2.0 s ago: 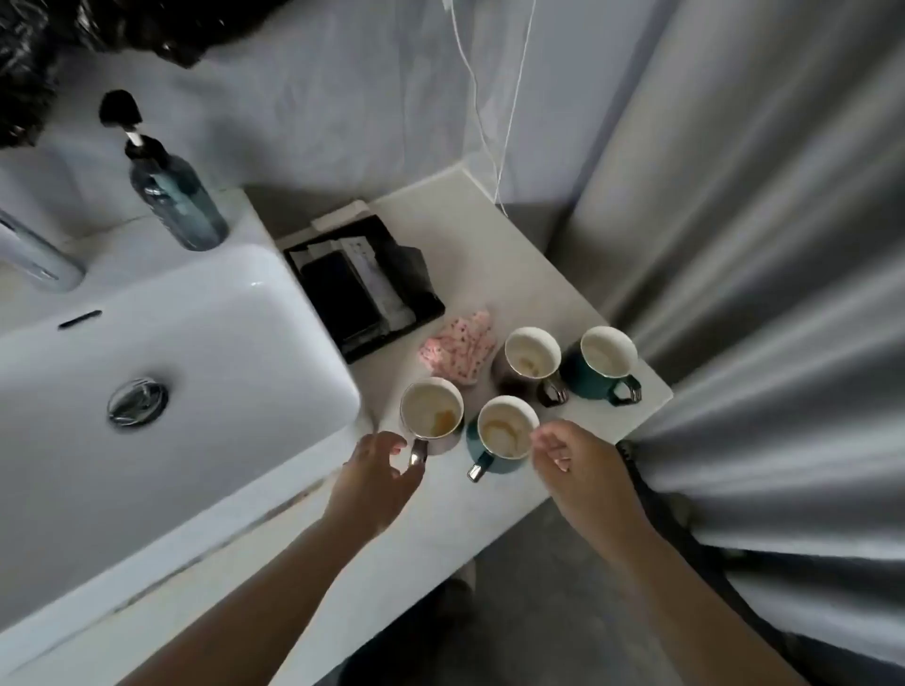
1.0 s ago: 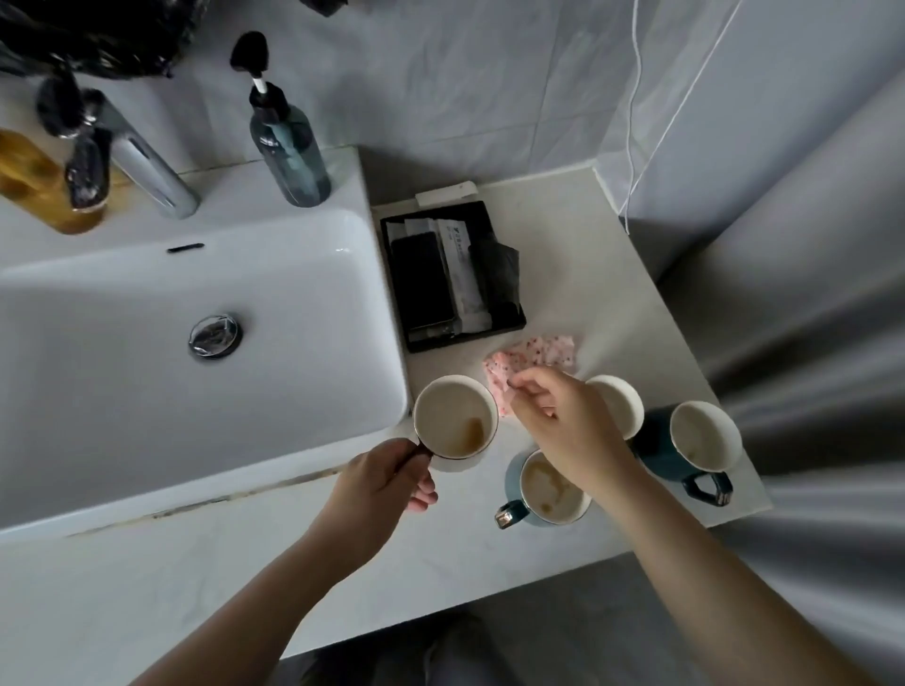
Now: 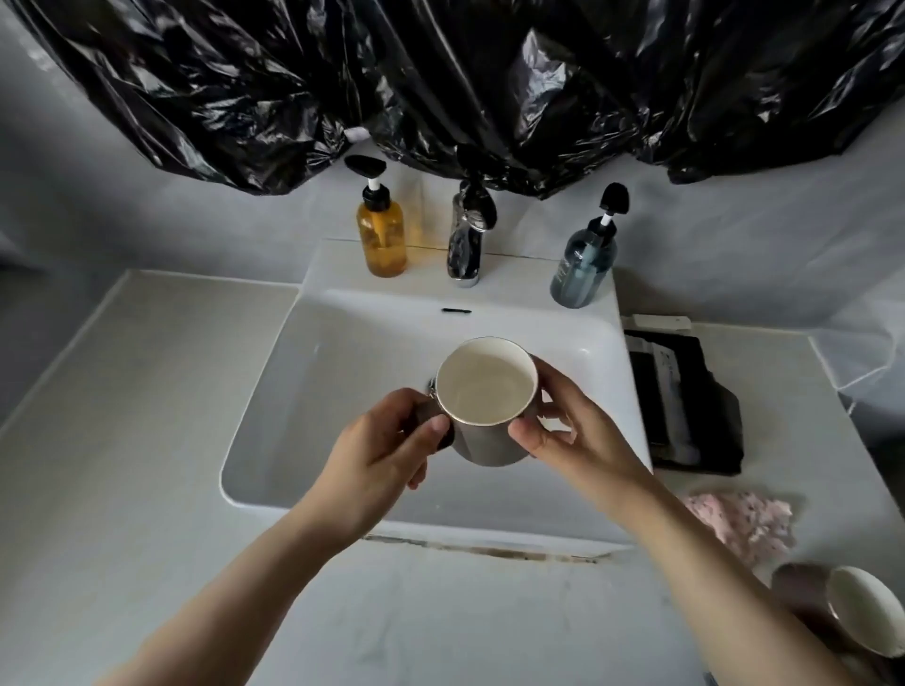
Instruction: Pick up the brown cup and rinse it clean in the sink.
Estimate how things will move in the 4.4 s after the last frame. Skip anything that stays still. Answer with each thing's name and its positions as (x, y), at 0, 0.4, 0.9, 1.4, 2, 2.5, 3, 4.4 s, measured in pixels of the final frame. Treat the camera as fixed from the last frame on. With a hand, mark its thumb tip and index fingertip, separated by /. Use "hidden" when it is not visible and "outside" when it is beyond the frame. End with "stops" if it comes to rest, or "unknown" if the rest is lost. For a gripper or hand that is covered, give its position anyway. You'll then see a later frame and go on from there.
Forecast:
brown mug: (488, 402) (464, 398) (485, 367) (483, 366) (488, 359) (486, 356) (471, 354) (459, 305)
left hand: (444, 420)/(439, 436) (415, 397)/(423, 404) (440, 371)/(446, 383) (445, 381)/(442, 389) (438, 370)/(438, 348) (430, 362)/(429, 342) (447, 380)/(432, 369) (437, 309)/(432, 316)
right hand: (514, 423)/(510, 353) (486, 383)/(476, 368) (515, 370)/(498, 335) (521, 354)/(502, 350) (491, 386)/(506, 336) (488, 393)/(513, 330) (486, 336)/(483, 333) (479, 222)/(475, 197)

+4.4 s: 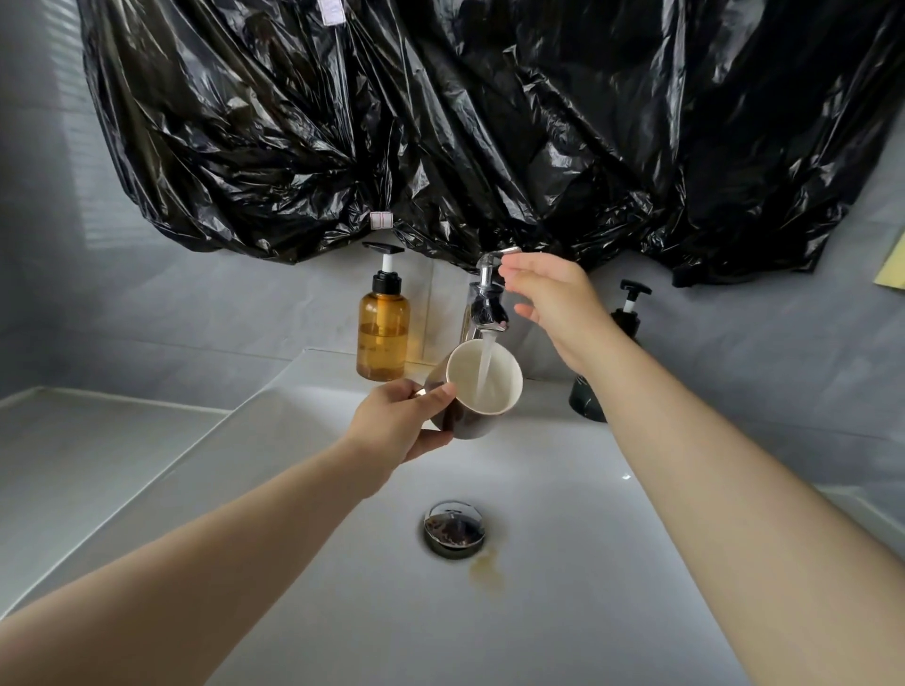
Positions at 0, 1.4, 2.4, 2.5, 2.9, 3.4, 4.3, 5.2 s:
brown mug: (475, 389) (471, 401) (466, 406) (466, 403) (477, 394) (458, 404) (457, 400) (473, 402)
left hand: (451, 385)/(440, 405) (441, 387)/(424, 374) (448, 384)/(449, 382) (446, 379)/(440, 382) (452, 384)/(451, 381) (433, 379)/(431, 379) (431, 386)/(436, 376) (443, 377)/(448, 384)
right hand: (509, 273)/(501, 259) (496, 386)/(484, 394) (485, 406)/(464, 409) (487, 405)/(464, 406) (496, 393)/(466, 402) (501, 392)/(485, 403) (495, 406)/(483, 426) (506, 391)/(479, 399)

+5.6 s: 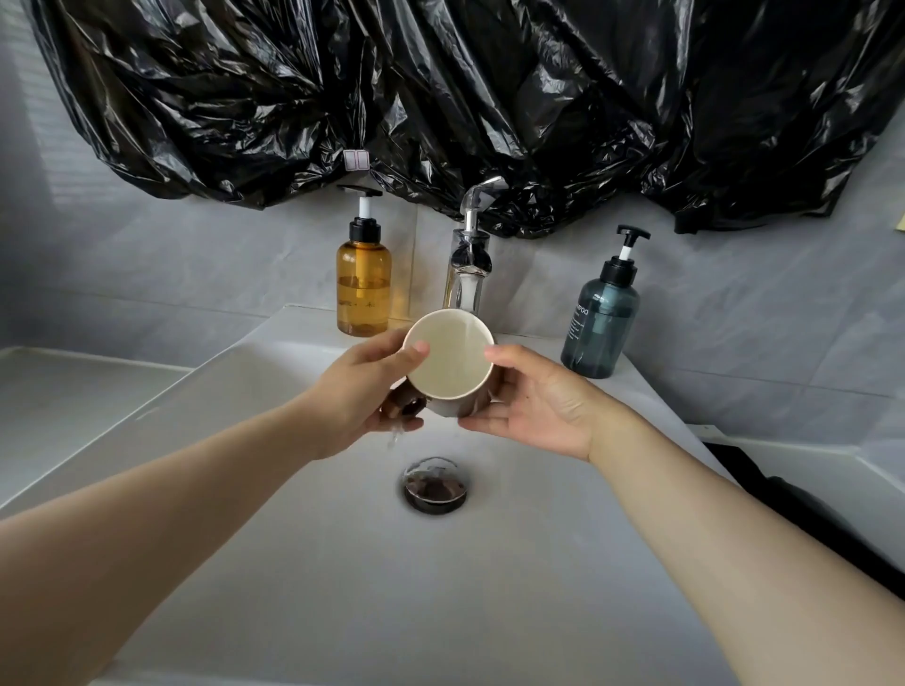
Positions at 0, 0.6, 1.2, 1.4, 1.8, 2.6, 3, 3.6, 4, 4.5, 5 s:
brown mug: (450, 362) (528, 366) (502, 372) (474, 355) (462, 355) (456, 353) (441, 339) (438, 359) (418, 363) (438, 361) (428, 372)
left hand: (427, 343)/(439, 335) (403, 330)/(402, 348) (419, 345)/(423, 366) (427, 354)/(430, 370) (415, 342)/(416, 367) (424, 345)/(424, 353) (404, 326)/(404, 341) (424, 323)/(434, 371) (427, 328)/(417, 356) (420, 320)/(431, 356) (431, 349)/(416, 377)
right hand: (480, 360)/(459, 360) (514, 389)/(551, 340) (517, 347)/(514, 367) (499, 329)/(485, 364) (485, 355)/(472, 340) (476, 340)/(466, 342) (470, 343)/(470, 331) (470, 345)/(453, 359) (474, 352)/(460, 344) (499, 354)/(491, 364) (489, 335)/(467, 345)

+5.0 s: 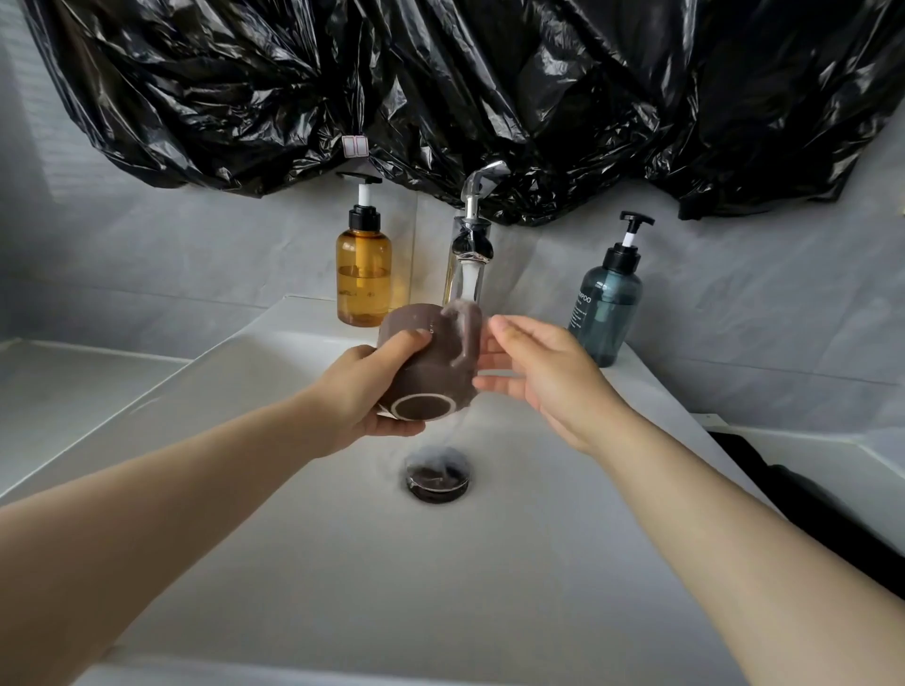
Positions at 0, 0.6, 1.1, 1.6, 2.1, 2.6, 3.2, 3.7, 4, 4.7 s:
brown mug: (428, 361) (433, 357) (426, 368) (457, 348) (430, 366) (440, 367) (446, 361) (503, 366) (514, 380) (611, 351)
chrome faucet lever: (485, 177) (485, 177) (485, 177) (485, 177) (485, 177) (485, 177) (485, 177) (485, 177) (486, 182) (477, 212)
left hand: (431, 338)/(416, 367) (435, 342)/(425, 354) (432, 309)/(444, 366) (420, 322)/(438, 363) (413, 301)/(443, 351) (477, 359)/(443, 335) (466, 369)/(435, 327) (466, 227)/(448, 176) (509, 201)/(501, 145) (437, 347)/(420, 304)
right hand: (489, 323)/(467, 334) (483, 323)/(449, 339) (474, 349)/(459, 334) (489, 332)/(468, 344) (487, 339)/(460, 344) (496, 325)/(467, 328) (484, 344)/(469, 353) (546, 339)/(564, 373) (550, 338)/(577, 369) (634, 391)/(653, 376)

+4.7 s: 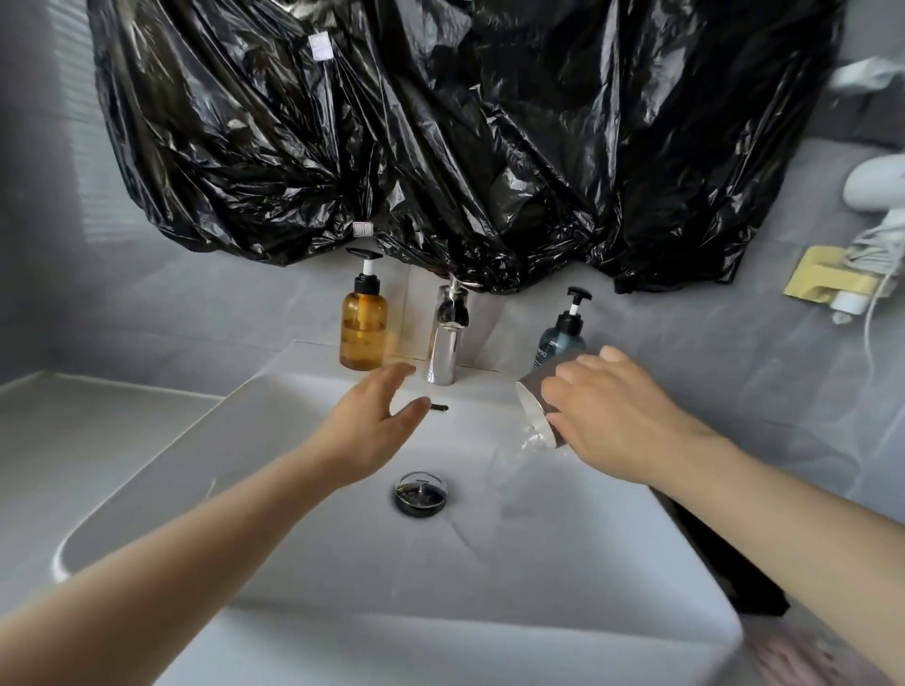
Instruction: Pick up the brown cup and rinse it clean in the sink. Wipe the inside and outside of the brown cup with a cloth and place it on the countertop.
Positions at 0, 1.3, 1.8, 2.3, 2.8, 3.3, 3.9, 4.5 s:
brown mug: (552, 399) (543, 444) (537, 459) (536, 452) (523, 428) (465, 390) (450, 398) (458, 394)
pink dotted cloth: (795, 661) (795, 661) (795, 661) outside (719, 482) (537, 423) (518, 434) (551, 453)
left hand: (427, 393)/(413, 359) (552, 483)/(527, 422) (543, 495)/(523, 434) (544, 496)/(519, 424) (528, 460)/(504, 403) (450, 362)/(469, 374) (440, 353)/(460, 368) (445, 345)/(466, 367)
right hand: (568, 428)/(579, 418) (595, 424)/(592, 443) (764, 509)/(751, 510) (777, 660)/(785, 654) (674, 414)/(662, 422) (536, 363)/(528, 348) (504, 409)/(505, 361) (561, 371)/(557, 366)

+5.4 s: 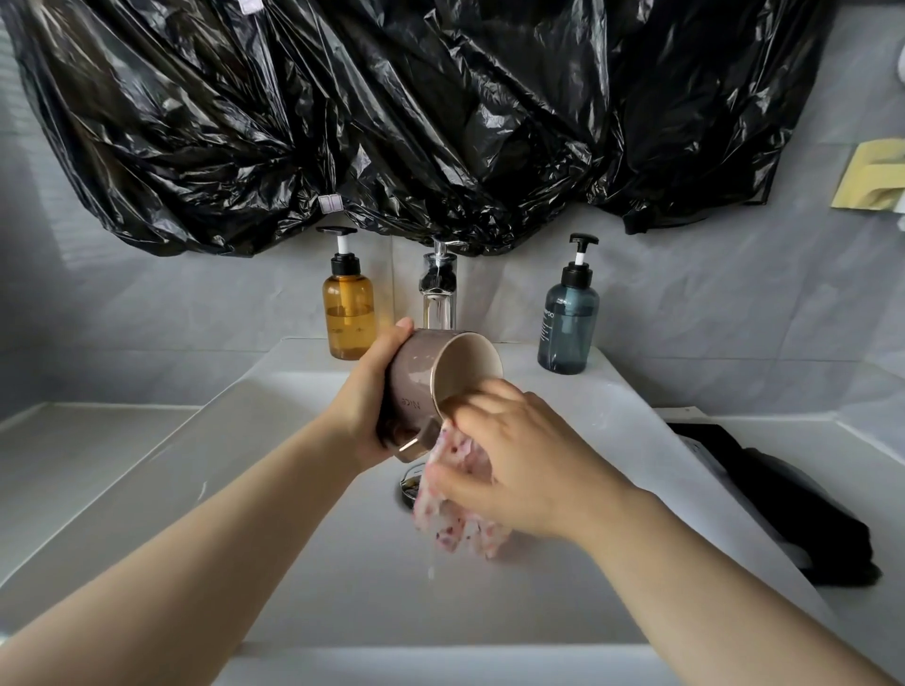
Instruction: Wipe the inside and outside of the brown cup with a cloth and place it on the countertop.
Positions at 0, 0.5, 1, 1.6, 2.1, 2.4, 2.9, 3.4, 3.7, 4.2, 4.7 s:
brown mug: (441, 382) (441, 381) (452, 393) (470, 403) (477, 400) (465, 397) (465, 402) (475, 403) (469, 401) (472, 397) (461, 404)
pink dotted cloth: (458, 492) (467, 485) (485, 513) (477, 526) (496, 522) (501, 535) (530, 540) (512, 549) (518, 543) (500, 546) (520, 539)
left hand: (419, 321)/(446, 362) (417, 317)/(457, 368) (419, 346)/(429, 369) (460, 342)/(482, 382) (440, 345)/(481, 366) (445, 331)/(475, 361) (440, 334)/(475, 366) (444, 343)/(473, 357) (432, 343)/(477, 359) (442, 334)/(471, 348) (442, 336)/(479, 381)
right hand: (429, 459)/(463, 451) (434, 451)/(464, 443) (449, 453)/(457, 455) (429, 458)/(479, 471) (445, 444)/(492, 467) (434, 442)/(480, 468) (453, 454)/(497, 467) (449, 455)/(493, 473) (456, 444)/(495, 463) (439, 448)/(484, 464) (457, 456)/(487, 472)

